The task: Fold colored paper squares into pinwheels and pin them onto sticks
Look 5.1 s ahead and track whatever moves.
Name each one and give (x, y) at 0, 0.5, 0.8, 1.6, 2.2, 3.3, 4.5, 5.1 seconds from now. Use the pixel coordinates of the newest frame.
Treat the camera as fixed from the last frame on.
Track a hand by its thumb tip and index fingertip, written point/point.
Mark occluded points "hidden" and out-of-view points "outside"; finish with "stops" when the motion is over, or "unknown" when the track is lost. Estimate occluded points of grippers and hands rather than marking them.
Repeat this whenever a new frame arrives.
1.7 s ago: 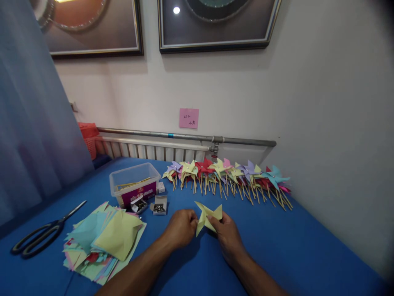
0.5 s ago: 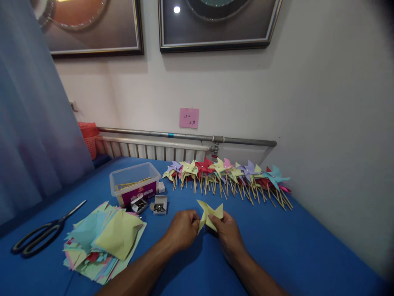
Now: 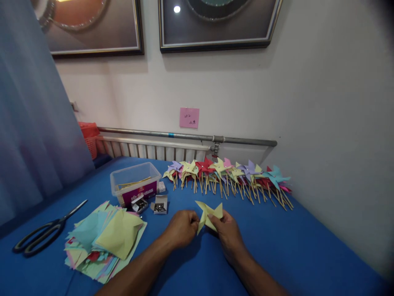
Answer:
yellow paper pinwheel: (208, 215) (209, 216) (208, 216) (197, 197) (198, 198) (200, 198) (198, 197) (203, 196)
wooden stick: hidden hidden (187, 246) (198, 225) (199, 226) (200, 222) (200, 221) (203, 218)
left hand: (195, 224)/(199, 228) (196, 225)/(199, 230) (195, 230)/(198, 234) (198, 217)/(195, 217) (197, 229)/(198, 227) (197, 213)/(192, 217) (188, 203)/(186, 206) (204, 219)/(203, 219)
right hand: (208, 213)/(209, 211) (208, 213)/(209, 211) (207, 213)/(209, 211) (198, 230)/(199, 234) (199, 231)/(200, 236) (198, 231)/(200, 234) (199, 230)/(200, 234) (202, 226)/(202, 232)

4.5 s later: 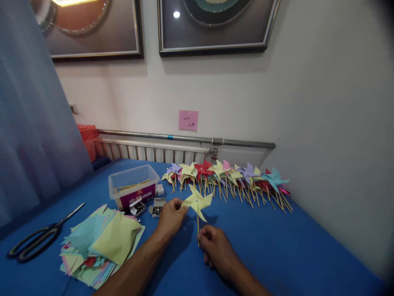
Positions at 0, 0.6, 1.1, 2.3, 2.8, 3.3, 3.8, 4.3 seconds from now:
wooden stick: (198, 225) (201, 222) (199, 220) (200, 217) stops
left hand: (187, 206)/(185, 209) (203, 223)/(201, 223) (203, 222)/(199, 224) (204, 224)/(199, 226) (204, 226)/(198, 226) (204, 224)/(198, 226) stops

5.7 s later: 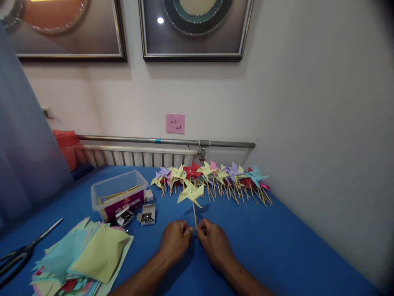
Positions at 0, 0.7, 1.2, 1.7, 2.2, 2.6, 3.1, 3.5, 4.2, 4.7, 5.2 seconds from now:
yellow paper pinwheel: (191, 192) (228, 170) (224, 174) stops
wooden stick: (195, 215) (234, 183) hidden hidden hidden hidden hidden hidden hidden hidden hidden
yellow paper square: (102, 253) (102, 253) (102, 253) (102, 253) (102, 253) (102, 253) (102, 253) (102, 253) (100, 257) (94, 249) (88, 252)
left hand: (190, 227)/(188, 237) (191, 231)/(190, 239) (191, 232)/(190, 239) (190, 229)/(190, 238) outside outside (86, 260)/(78, 258) (89, 257)/(83, 251) (79, 261)/(86, 259) (68, 245)/(71, 246) (55, 250)/(59, 246)
right hand: (198, 226)/(197, 232) (232, 191)/(231, 195) (225, 196)/(225, 199) unknown

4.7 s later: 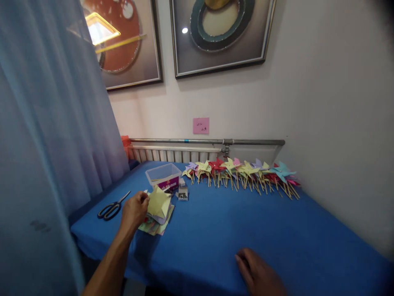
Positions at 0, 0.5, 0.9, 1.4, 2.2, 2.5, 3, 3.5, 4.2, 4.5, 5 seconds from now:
yellow paper square: (159, 202) (155, 203) (158, 203) (160, 200) (207, 197) (217, 193) (219, 198) (217, 197) (217, 198) stops
left hand: (148, 195)/(149, 198) (144, 196)/(143, 197) (150, 196)/(149, 200) (153, 196)/(151, 200) (201, 192)/(198, 195) (214, 189)/(209, 193) (215, 191)/(213, 195) (216, 190)/(216, 193) (216, 191)/(216, 193) (217, 192)/(217, 194) (218, 194)/(218, 196)
right hand: (237, 255)/(238, 264) (237, 254)/(238, 263) (238, 255)/(239, 263) (237, 254)/(238, 262) (221, 197)/(209, 198) (221, 188)/(217, 188) (225, 190)/(219, 192) (223, 191)/(220, 195) (221, 193)/(221, 198) (219, 195)/(219, 195) (219, 195)/(215, 195)

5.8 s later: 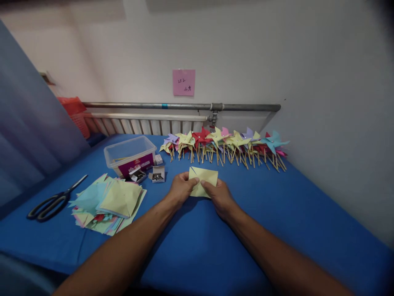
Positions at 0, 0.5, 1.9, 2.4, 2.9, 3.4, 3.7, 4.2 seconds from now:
left hand: (203, 178)/(201, 177) (196, 175)/(193, 178) (193, 182)/(201, 182) (198, 176)/(197, 180) (200, 179)/(195, 181) (202, 178)/(197, 181) (201, 177)/(196, 180) (203, 181)/(198, 184)
right hand: (200, 180)/(199, 176) (202, 179)/(200, 176) (203, 178)/(202, 176) (203, 177)/(201, 174) (201, 179)/(199, 176) (201, 178)/(199, 175) (201, 178)/(200, 174) (206, 174)/(212, 177)

